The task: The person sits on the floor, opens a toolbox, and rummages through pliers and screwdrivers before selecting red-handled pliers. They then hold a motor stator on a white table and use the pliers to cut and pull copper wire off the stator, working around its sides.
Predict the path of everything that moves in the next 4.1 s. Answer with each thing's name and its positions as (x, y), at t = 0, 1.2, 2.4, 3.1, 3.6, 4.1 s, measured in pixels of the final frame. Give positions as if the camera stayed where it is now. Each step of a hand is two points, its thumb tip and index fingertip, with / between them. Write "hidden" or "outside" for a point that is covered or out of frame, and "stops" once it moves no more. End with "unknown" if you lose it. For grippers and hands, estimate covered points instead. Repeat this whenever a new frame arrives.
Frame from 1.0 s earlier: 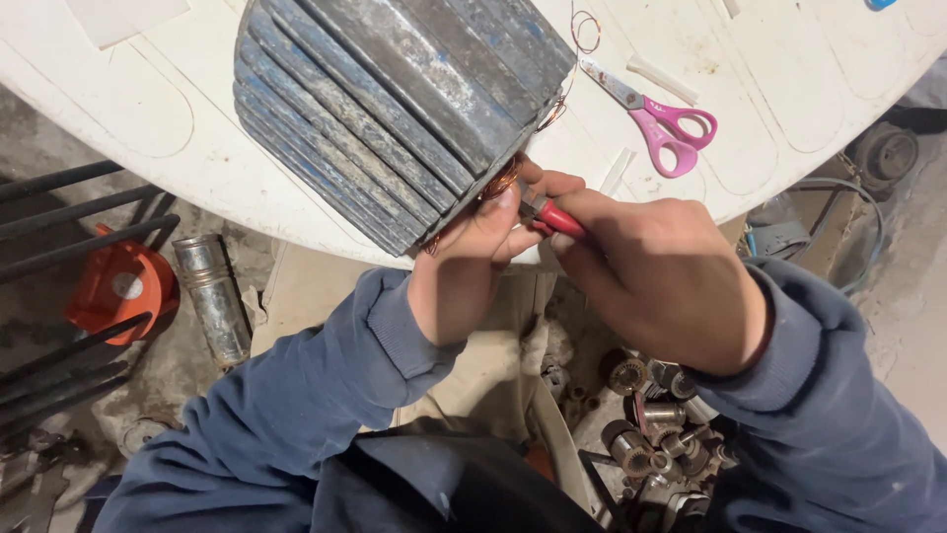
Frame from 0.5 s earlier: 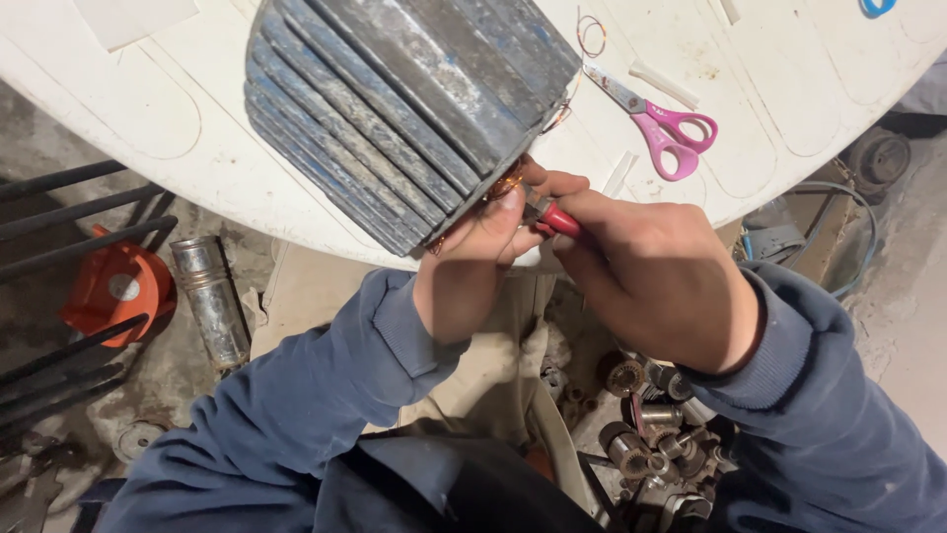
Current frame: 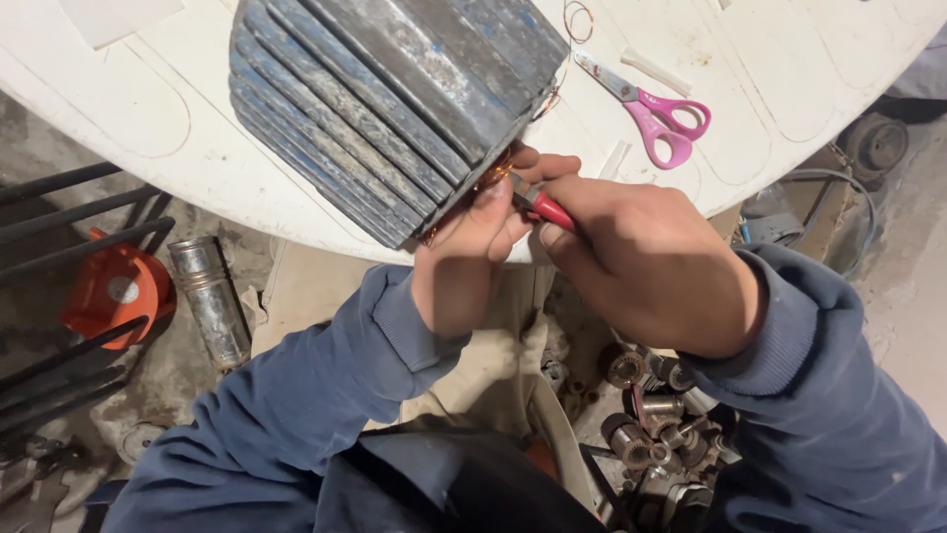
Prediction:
red-handled needle-nose pliers: (543, 204) (534, 208) (560, 228) (535, 256) (543, 267) (533, 255)
finned gray motor stator: (397, 98) (394, 98) (504, 121) (456, 118) (419, 117) (419, 117)
left hand: (490, 176)/(533, 155) (480, 313)/(485, 229) (430, 137)/(510, 89) unknown
right hand: (550, 238)/(554, 228) (515, 229)/(534, 235) (568, 278)/(558, 253) (576, 309)/(537, 285) (557, 316)/(527, 297) (548, 325)/(537, 290)

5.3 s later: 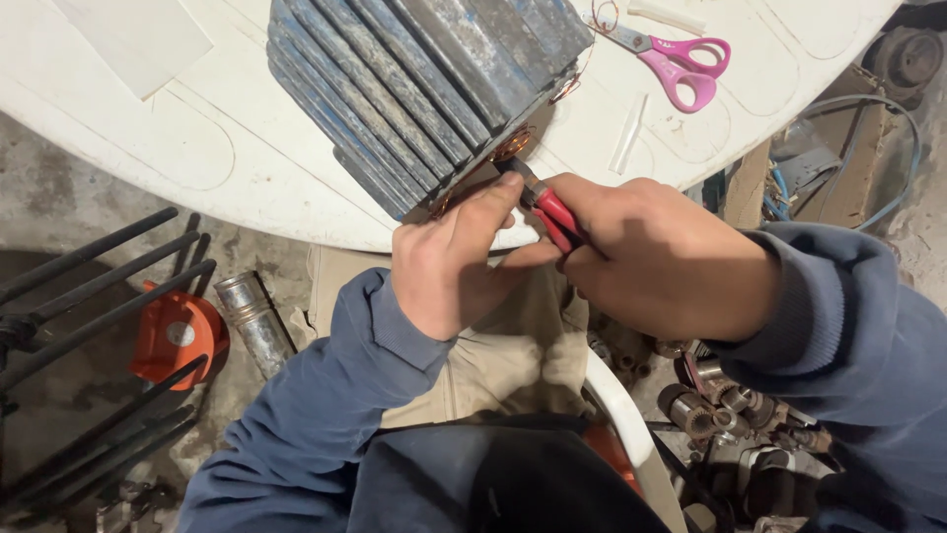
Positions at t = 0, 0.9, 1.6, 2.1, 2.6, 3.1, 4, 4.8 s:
red-handled needle-nose pliers: (543, 203) (546, 191) (545, 181) (632, 276) (637, 368) (757, 228) (784, 27) (785, 26)
finned gray motor stator: (426, 83) (426, 83) (527, 88) (509, 113) (439, 77) stops
white insulation strip: hidden hidden hidden (527, 192) (564, 346) (340, 269) (491, 297) hidden
left hand: (547, 245)/(517, 179) (537, 260)/(517, 177) (521, 86)/(590, 37) (474, 85)/(564, 32) (558, 369)/(588, 331) (356, 290)/(325, 271) (461, 316)/(458, 291) (701, 184)/(655, 175)
right hand: (574, 258)/(558, 222) (555, 228)/(550, 209) (530, 204)/(549, 204) (617, 299)/(620, 297) (642, 398)/(633, 375) (735, 251)/(732, 233) (765, 57)/(794, 20) (753, 41)/outside

